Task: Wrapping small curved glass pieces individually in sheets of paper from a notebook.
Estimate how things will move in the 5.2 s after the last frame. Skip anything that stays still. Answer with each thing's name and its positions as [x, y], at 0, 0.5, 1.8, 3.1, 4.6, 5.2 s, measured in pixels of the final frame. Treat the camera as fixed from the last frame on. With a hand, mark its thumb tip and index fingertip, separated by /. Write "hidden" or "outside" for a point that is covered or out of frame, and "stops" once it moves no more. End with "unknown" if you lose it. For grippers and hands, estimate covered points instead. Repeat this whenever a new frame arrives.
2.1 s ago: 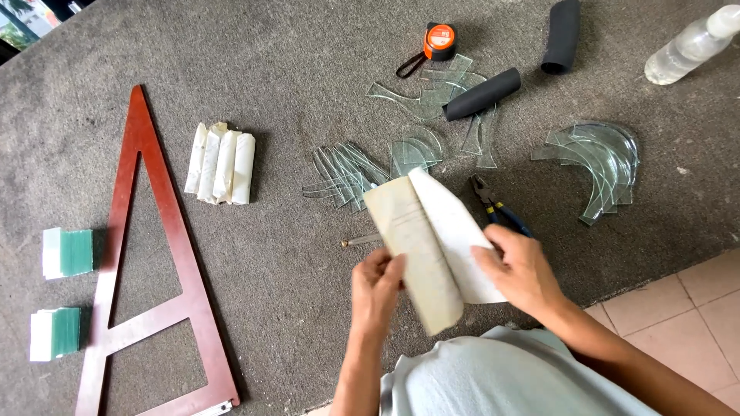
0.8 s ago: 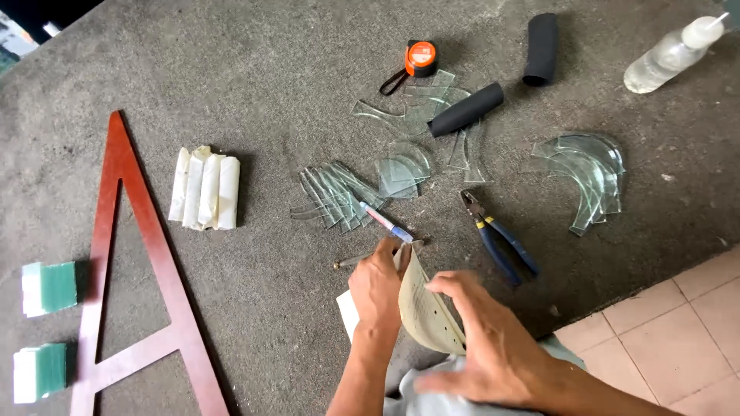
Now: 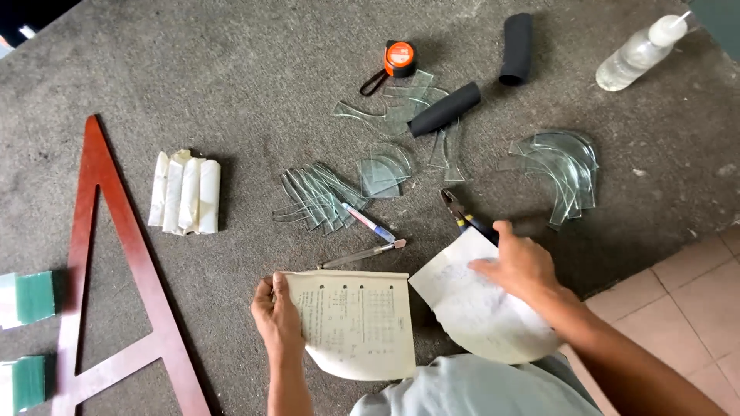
printed notebook sheet with a torn edge: [350, 324] [393, 279] [321, 301] [304, 302] [341, 294] [347, 303]
notebook sheet with a curled edge: [480, 303] [565, 306] [471, 233] stops
blue-handled pliers: [466, 218] [568, 210] [504, 223] stops
narrow curved glass pieces: [290, 213] [290, 213] [290, 213] [298, 206] [297, 219] [312, 254]
left hand: [277, 275]/[290, 283] [321, 247]/[333, 255] [274, 314]/[272, 316] [334, 339]/[302, 294] [353, 344]/[363, 314] [302, 309]/[294, 310]
right hand: [473, 266]/[501, 234] [578, 266]/[591, 244] [351, 304]/[355, 280] [335, 204]/[329, 200] [325, 233]/[328, 232] [367, 299]/[362, 291]

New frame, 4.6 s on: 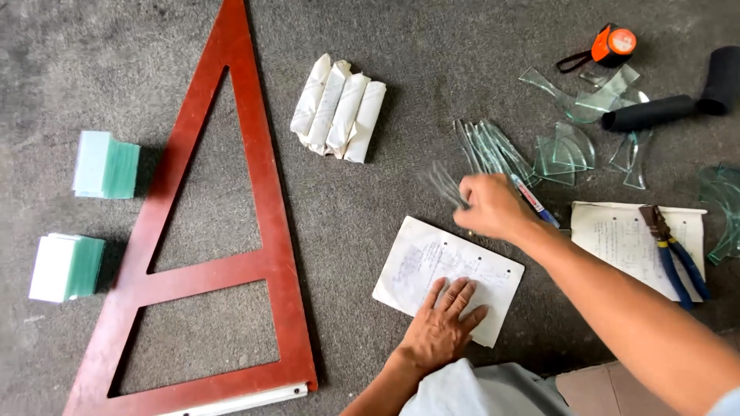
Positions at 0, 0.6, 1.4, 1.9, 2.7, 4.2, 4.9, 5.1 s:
narrow curved glass pieces: [446, 187] [447, 228] [448, 280] [464, 275] [457, 266] [452, 276] stops
narrow curved glass pieces: hidden [480, 163] [480, 163] [480, 163] [476, 173] [451, 272] stops
left hand: [473, 333]/[483, 305] [394, 283]/[384, 282] [428, 290]/[426, 280] [430, 288]/[428, 260] [416, 292]/[402, 262] [425, 287]/[423, 272] [419, 287]/[417, 270] [423, 288]/[420, 267]
right hand: [465, 211]/[470, 211] [476, 289]/[472, 280] [478, 280]/[480, 273] [499, 221]/[503, 223] [517, 197]/[515, 199] [486, 286]/[477, 257] [518, 205]/[524, 192] [497, 217]/[495, 206]

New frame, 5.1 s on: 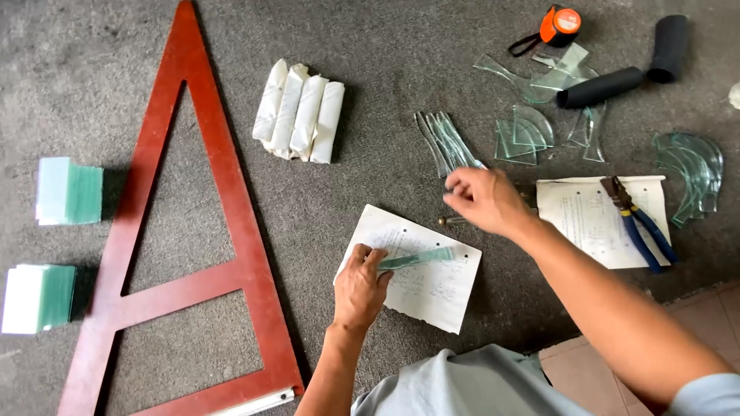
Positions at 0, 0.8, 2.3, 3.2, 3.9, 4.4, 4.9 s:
printed notebook sheet with a torn edge: [414, 272] [414, 272] [399, 260] [395, 254] stops
narrow curved glass pieces: [416, 260] [407, 260] [408, 283] hidden hidden hidden hidden
narrow curved glass pieces: [416, 258] [407, 258] [409, 283] hidden hidden hidden hidden
left hand: [389, 276]/[385, 256] [383, 273]/[371, 253] [399, 285]/[402, 284] [395, 270]/[388, 277] [407, 282]/[414, 276] [407, 275]/[414, 276] [405, 274]/[413, 275]
right hand: [451, 199]/[448, 188] [458, 281]/[439, 279] [448, 271]/[445, 270] [427, 280]/[423, 266] [425, 275]/[429, 274] stops

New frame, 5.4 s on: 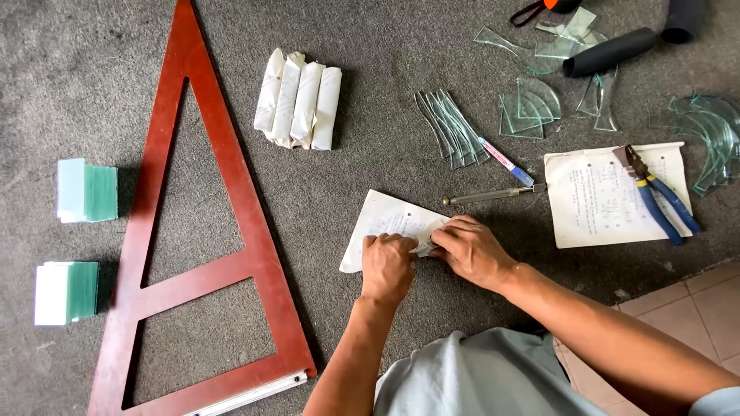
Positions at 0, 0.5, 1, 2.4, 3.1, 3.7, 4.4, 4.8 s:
printed notebook sheet with a torn edge: [399, 226] [398, 226] [399, 225] [408, 223] [428, 235] [426, 243] [413, 242] [412, 258]
left hand: [410, 251]/[416, 253] [407, 243]/[404, 244] [422, 252]/[405, 244] [402, 220]/[393, 227] [414, 253]/[417, 235] [409, 257]/[418, 242] [404, 262]/[418, 240] [396, 281]/[375, 274]
right hand: [432, 249]/[436, 244] [433, 236]/[427, 239] [426, 257]/[434, 241] [432, 222]/[433, 218] [452, 221]/[469, 224] [454, 232]/[464, 226] [448, 241]/[446, 235] [449, 269]/[442, 253]

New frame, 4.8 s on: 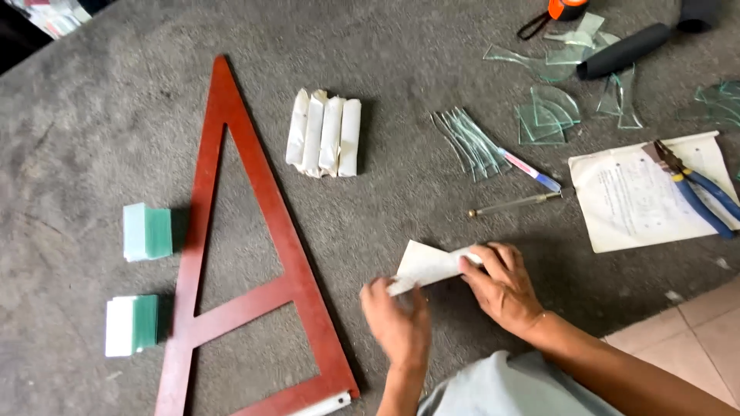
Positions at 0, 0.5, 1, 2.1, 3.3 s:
printed notebook sheet with a torn edge: [430, 266] [422, 267] [428, 263] [431, 242] [340, 115]
left hand: [416, 288]/[396, 283] [389, 278]/[386, 289] [417, 283]/[418, 276] [413, 247]/[404, 248] [347, 138]/[335, 133]
right hand: [467, 274]/[459, 259] [460, 265]/[454, 266] [457, 264]/[454, 269] [453, 245]/[450, 228] [342, 90]/[342, 99]

